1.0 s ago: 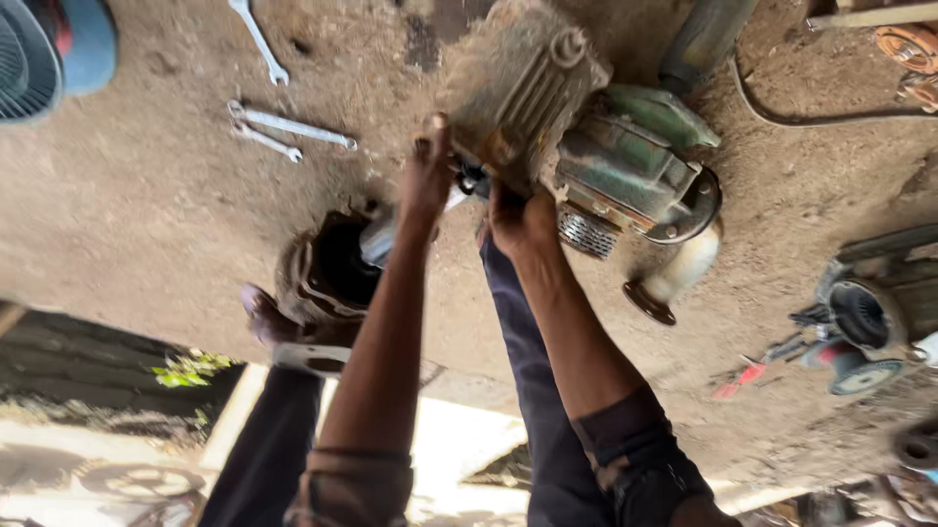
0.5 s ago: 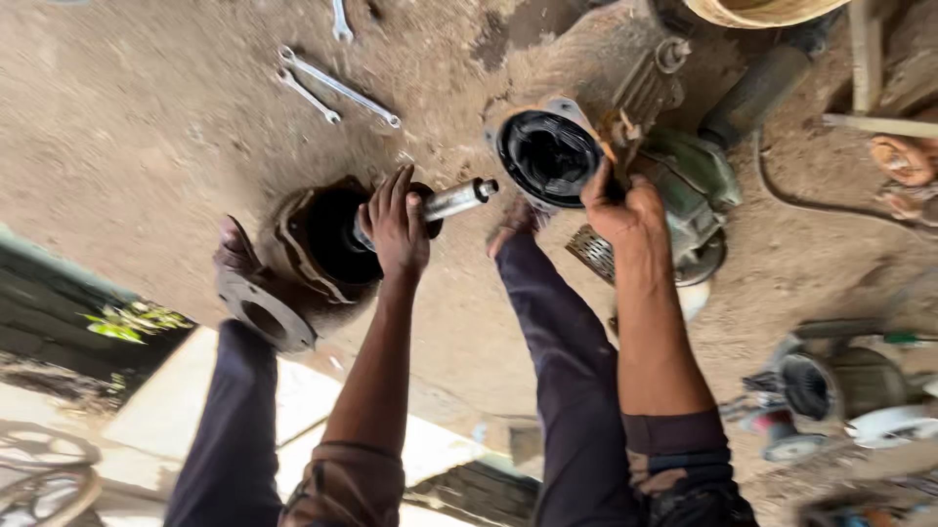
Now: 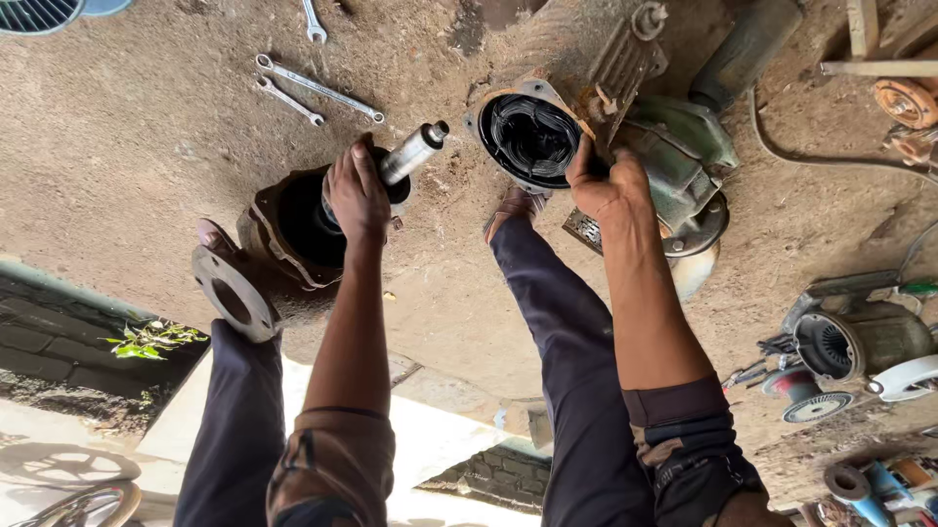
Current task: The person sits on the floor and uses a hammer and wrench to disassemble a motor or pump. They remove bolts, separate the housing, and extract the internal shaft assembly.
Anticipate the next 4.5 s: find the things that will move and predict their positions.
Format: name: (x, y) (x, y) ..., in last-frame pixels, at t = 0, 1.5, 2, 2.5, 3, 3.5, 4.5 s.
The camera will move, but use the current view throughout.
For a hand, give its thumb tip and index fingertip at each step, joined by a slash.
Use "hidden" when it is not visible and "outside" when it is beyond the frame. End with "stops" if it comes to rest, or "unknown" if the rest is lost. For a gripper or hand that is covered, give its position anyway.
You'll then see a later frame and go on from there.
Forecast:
ribbed grey motor housing: (572, 97) (517, 132) (506, 105) stops
rusty pump casing with rotor shaft: (296, 242) (251, 214) (133, 165) (133, 165) (133, 165) (135, 151) (164, 148)
left hand: (355, 153)/(367, 141) (266, 85)/(271, 82) outside/(22, 301) outside/(38, 318) (29, 216)/(15, 209) (123, 136)/(125, 153) (119, 131)/(116, 149)
right hand: (618, 142)/(598, 132) (491, 194)/(477, 204) (426, 203)/(406, 234) (195, 367)/(207, 361) (332, 308)/(341, 309) (310, 36)/(360, 41) outside

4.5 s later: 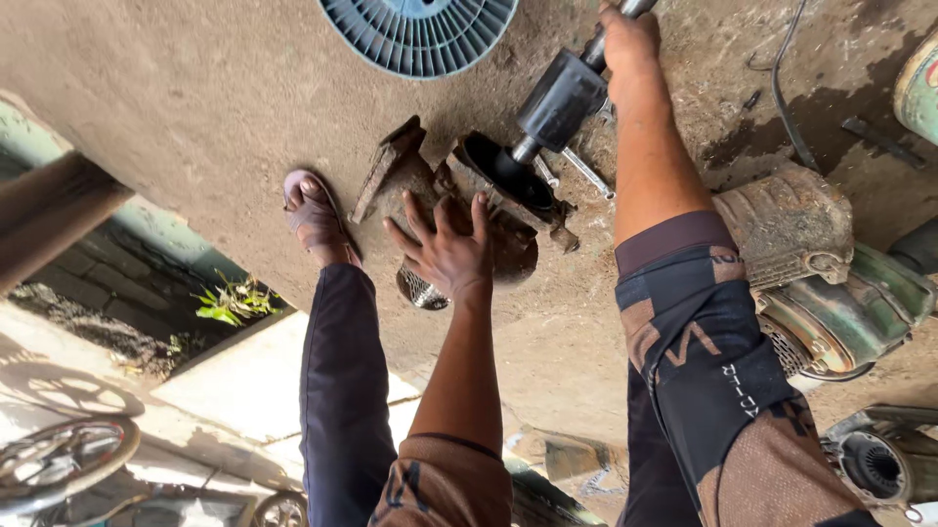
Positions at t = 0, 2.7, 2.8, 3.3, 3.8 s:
rusty pump casing with rotor shaft: (472, 202) (455, 203) stops
left hand: (484, 199)/(447, 201) (474, 119)/(454, 123) (475, 120)/(464, 123) (478, 119)/(465, 124) (483, 118)/(460, 121)
right hand: (607, 8)/(620, 11) (608, 9)/(614, 21) (609, 11)/(613, 24) (629, 40)/(627, 50) (515, 387)/(519, 396)

